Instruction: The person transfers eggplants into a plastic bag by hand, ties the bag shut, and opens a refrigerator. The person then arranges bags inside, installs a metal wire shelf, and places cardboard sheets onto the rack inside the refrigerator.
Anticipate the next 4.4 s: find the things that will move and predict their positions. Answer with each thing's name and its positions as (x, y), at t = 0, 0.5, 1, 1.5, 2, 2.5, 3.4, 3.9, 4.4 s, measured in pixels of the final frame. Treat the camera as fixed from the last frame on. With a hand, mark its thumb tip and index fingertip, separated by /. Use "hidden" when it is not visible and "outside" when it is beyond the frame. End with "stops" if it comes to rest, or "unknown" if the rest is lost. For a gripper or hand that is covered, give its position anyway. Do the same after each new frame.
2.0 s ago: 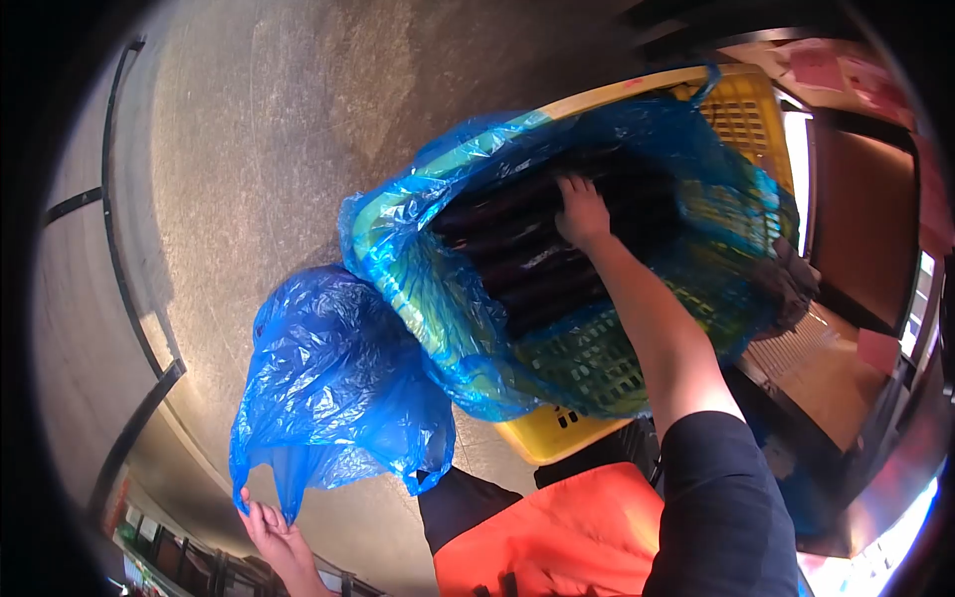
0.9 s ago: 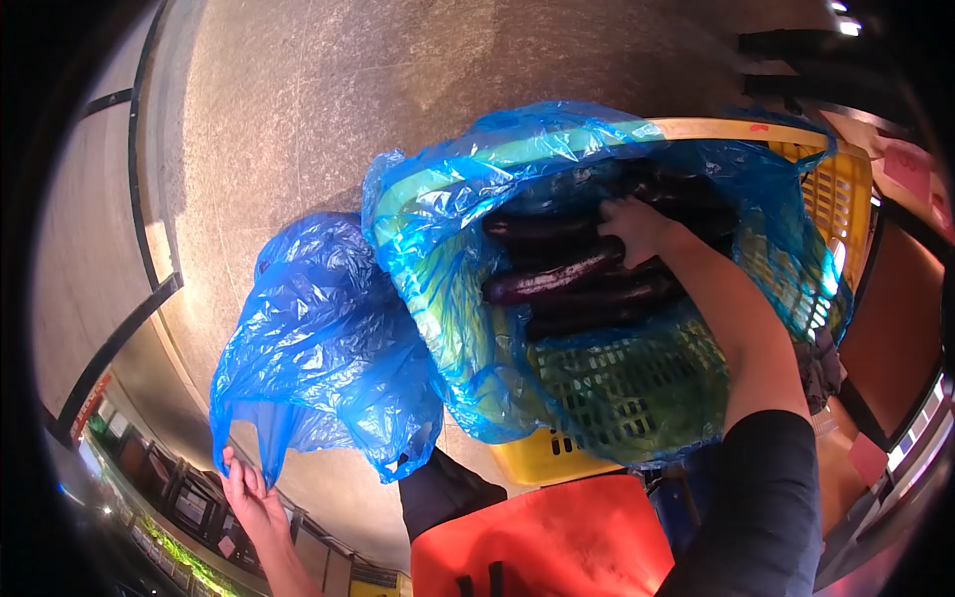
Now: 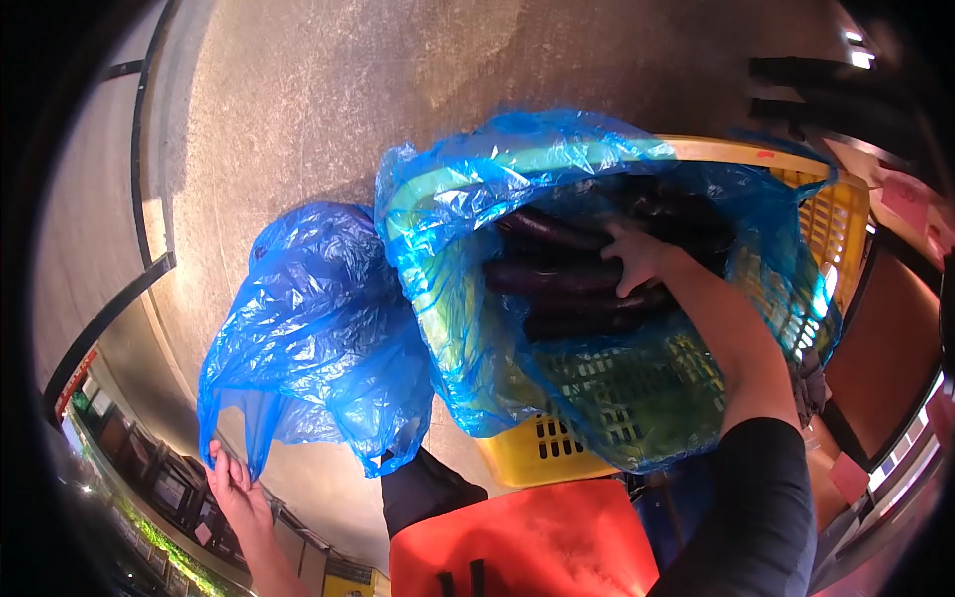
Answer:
blue plastic bag: (316, 336) (310, 345) (217, 406) (179, 410) (249, 367) (229, 419) (300, 338) (307, 336) (238, 387)
bunch of purple eggplants: (560, 257) (575, 308) (343, 554) (273, 424) hidden hidden hidden hidden hidden
bunch of purple eggplants: hidden hidden hidden hidden hidden hidden (665, 208) (665, 270) (337, 526)
left hand: (217, 453)/(214, 441) (213, 453)/(199, 422) (191, 474)/(186, 440) (190, 481)/(194, 452) (165, 460)/(176, 437) (174, 521)/(178, 495) (200, 501)/(182, 470) (180, 490)/(177, 459) (205, 508)/(200, 466)
right hand: (627, 293)/(608, 260) (643, 369)/(638, 322) outside (302, 469)/(293, 433) (407, 370)/(407, 347) (437, 496)/(438, 497) (659, 179)/(675, 205) (691, 287)/(688, 288) (382, 595)/(377, 543)

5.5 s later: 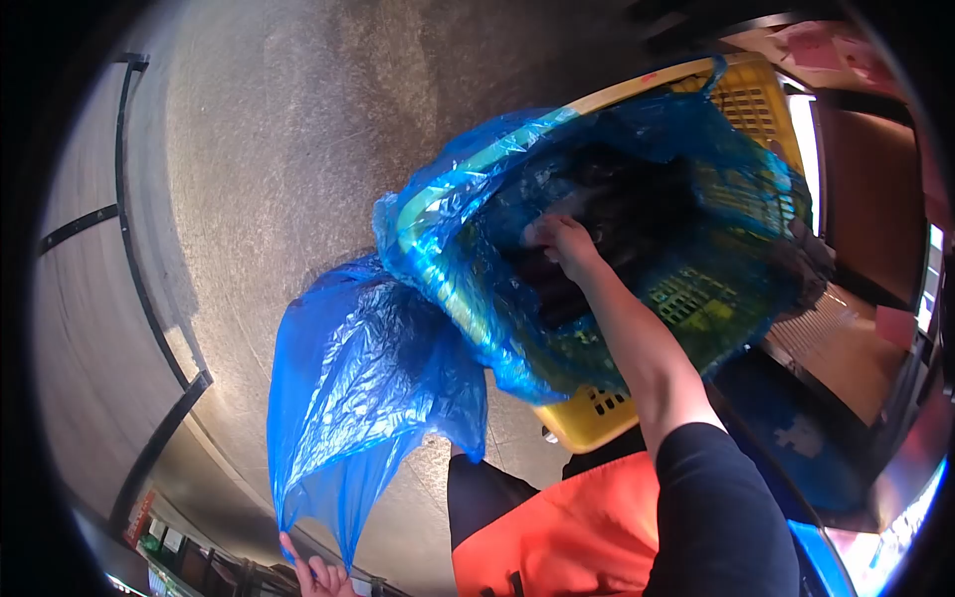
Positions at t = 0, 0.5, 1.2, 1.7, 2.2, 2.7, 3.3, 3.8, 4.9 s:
blue plastic bag: (370, 381) (349, 377) (307, 426) (306, 434) (343, 410) (352, 383) (344, 380) (349, 377) (276, 454)
long purple eggplant: hidden (559, 181) (460, 487) (368, 405) stops
bunch of purple eggplants: hidden hidden hidden hidden hidden (564, 276) (558, 275) (557, 274) (411, 560)
left hand: (292, 561)/(283, 538) (295, 543)/(281, 528) (310, 558)/(296, 525) (297, 562)/(286, 531) (283, 560)/(272, 532) (294, 558)/(280, 534) (309, 556)/(292, 536) (311, 559)/(294, 538) (316, 565)/(299, 529)
right hand: (547, 221)/(540, 222) (541, 152)/(537, 157) (468, 508)/(473, 481) (386, 390)/(403, 377) (502, 491)/(500, 418) (604, 285)/(591, 258) (604, 280)/(576, 263) (599, 290)/(583, 269) (567, 580)/(547, 519)

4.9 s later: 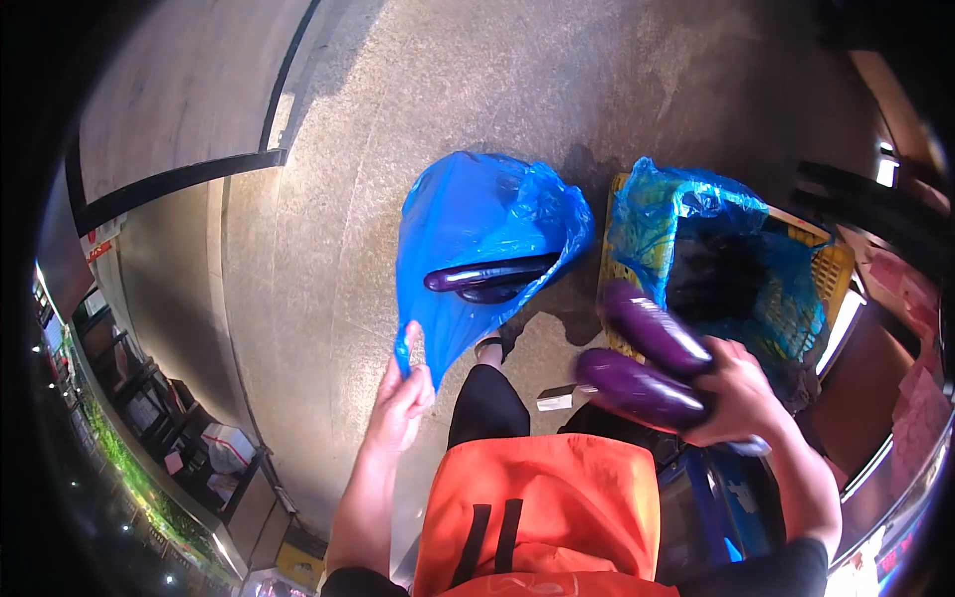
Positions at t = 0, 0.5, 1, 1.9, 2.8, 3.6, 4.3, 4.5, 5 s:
blue plastic bag: (480, 242) (420, 242) (483, 251) (524, 262) (516, 248) (444, 246) (484, 251) (510, 265) (599, 284)
bunch of purple eggplants: (654, 366) (490, 271) (462, 284) hidden hidden hidden hidden hidden hidden
bunch of purple eggplants: hidden hidden hidden (718, 280) (725, 354) (507, 296) (487, 292) stops
left hand: (421, 372)/(412, 328) (370, 367)/(375, 325) (338, 342)/(345, 312) (438, 324)/(420, 300) (401, 351)/(390, 314) (379, 356)/(392, 325) (353, 340)/(369, 313) (357, 352)/(371, 324) (385, 382)/(390, 354)
right hand: (699, 434)/(698, 388) (451, 294)/(451, 246) (606, 338)/(611, 333) (708, 259)/(703, 284) (722, 437)/(714, 412) (545, 344)/(547, 307) (590, 329)/(590, 320) (630, 377)/(634, 375) (679, 366)/(689, 361)

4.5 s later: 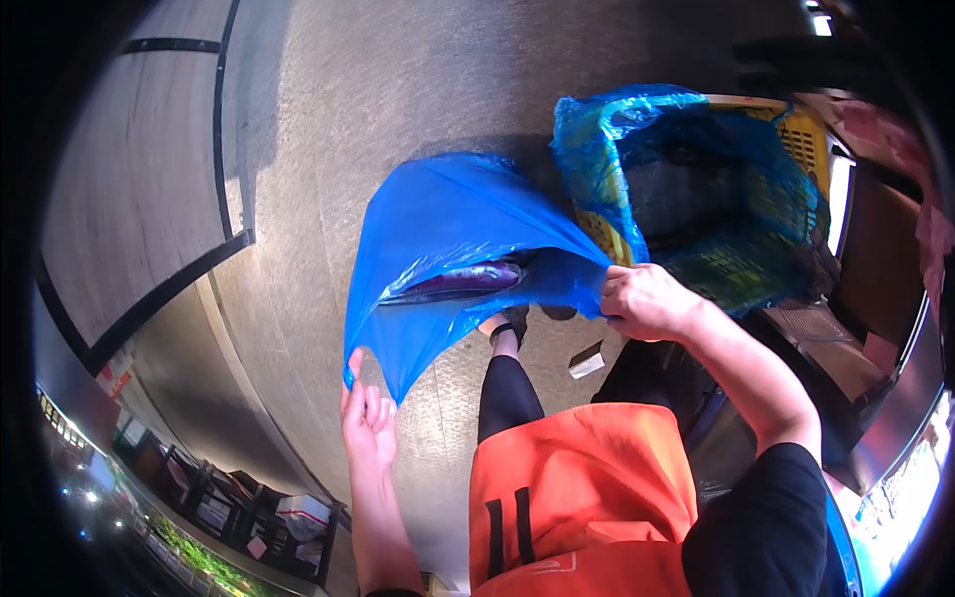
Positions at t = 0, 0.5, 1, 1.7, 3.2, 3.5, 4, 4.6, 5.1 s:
blue plastic bag: (455, 254) (550, 237) (502, 247) (507, 238) (497, 259) (494, 262) (505, 248) (476, 258) (503, 254)
long purple eggplant: hidden hidden (687, 160) (740, 271) hidden hidden hidden hidden hidden
long purple eggplant: hidden hidden (654, 239) (654, 239) (660, 237) (651, 244) (730, 241) (476, 305) hidden
left hand: (350, 383)/(357, 353) (382, 401)/(381, 374) (448, 345)/(432, 334) (427, 365)/(423, 337) (402, 372)/(389, 349) (414, 358)/(398, 338) (415, 367)/(405, 340) (407, 387)/(403, 354) (386, 390)/(381, 364)
right hand: (620, 318)/(623, 314) (661, 290)/(671, 280) (687, 151)/(684, 164) (772, 327)/(749, 328) (672, 232)/(666, 223) (671, 250)/(661, 231) (749, 290)/(758, 272) (509, 323)/(511, 288) (676, 248)/(672, 248)

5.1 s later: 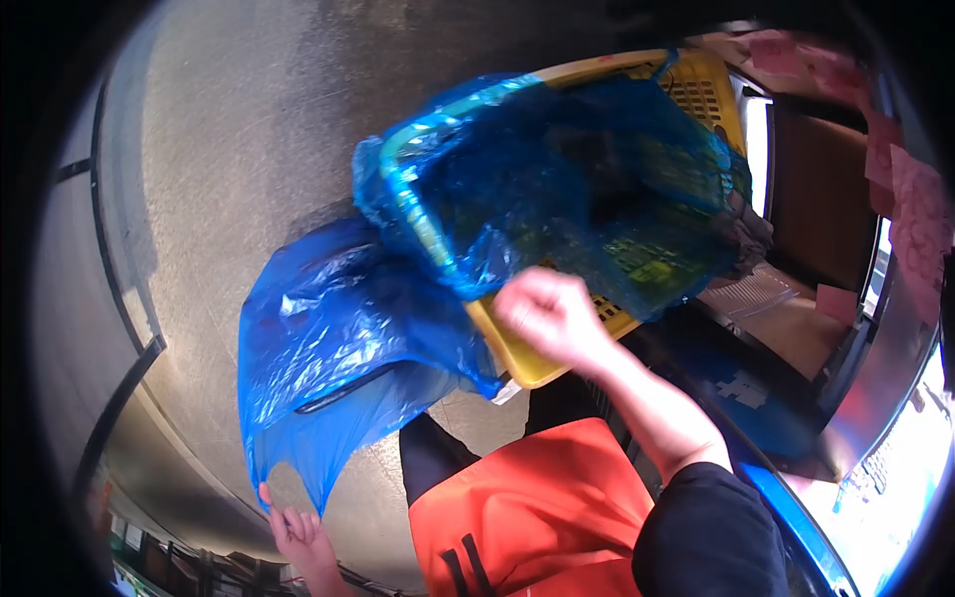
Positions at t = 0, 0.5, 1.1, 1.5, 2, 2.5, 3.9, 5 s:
blue plastic bag: (343, 340) (346, 364) (355, 353) (345, 342) (296, 387) (265, 403) (432, 533) (400, 479)
long purple eggplant: hidden (603, 204) (624, 193) (717, 198) (577, 523) (338, 392) (415, 515) (415, 515)
left hand: (268, 510)/(260, 485) (297, 494)/(272, 462) (294, 489)/(282, 460) (284, 486)/(274, 460) (277, 493)/(270, 465) (279, 508)/(271, 480) (327, 546)/(342, 540) (383, 478)/(389, 481)
right hand: (507, 308)/(505, 307) (590, 213)/(588, 207) (618, 214)/(609, 185) (701, 209)/(715, 179) (580, 596)/outside (371, 377)/(369, 388) (472, 551)/(478, 537) (414, 498)/(425, 490)

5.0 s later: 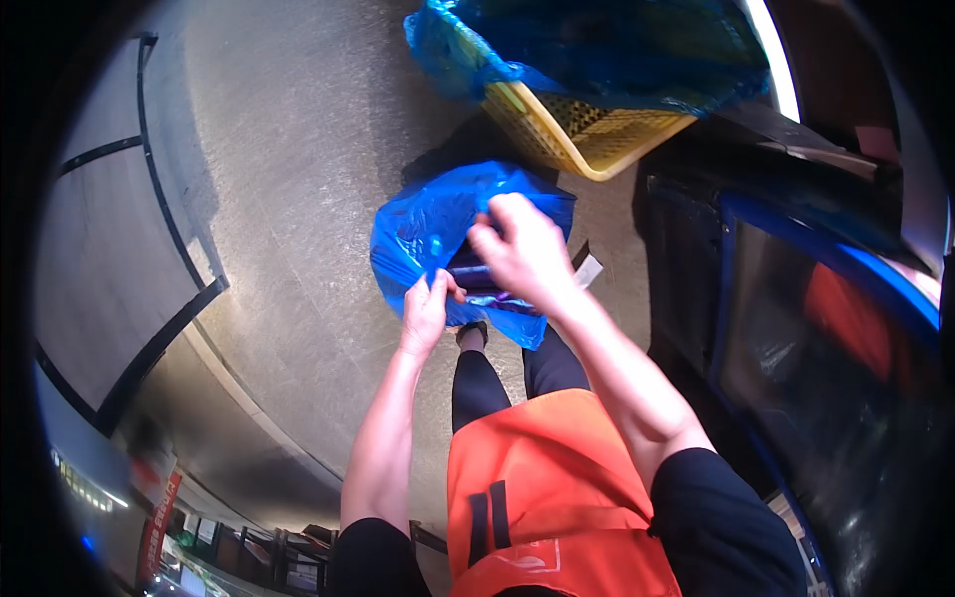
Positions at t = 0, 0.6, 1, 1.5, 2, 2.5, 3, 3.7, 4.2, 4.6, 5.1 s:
blue plastic bag: (463, 246) (467, 235) (467, 235) (466, 229) (466, 232) (460, 225) (461, 224) (467, 224) stops
left hand: (445, 269)/(452, 284) (502, 284)/(492, 248) (469, 230)/(486, 239) (474, 261)/(482, 246) (464, 267)/(459, 285) (412, 251)/(433, 272) (469, 249)/(460, 254) (480, 250)/(476, 244) (476, 249)/(480, 253) (467, 242)/(468, 235) (463, 258)/(455, 261)
right hand: (476, 235)/(489, 231) (438, 278)/(450, 268) (495, 249)/(506, 240) (474, 226)/(488, 244) (486, 209)/(497, 219) (466, 227)/(486, 241) (465, 266)/(476, 251) (471, 244)/(474, 239) (488, 253)/(494, 251) (477, 240)/(463, 236) (485, 242)/(485, 239)

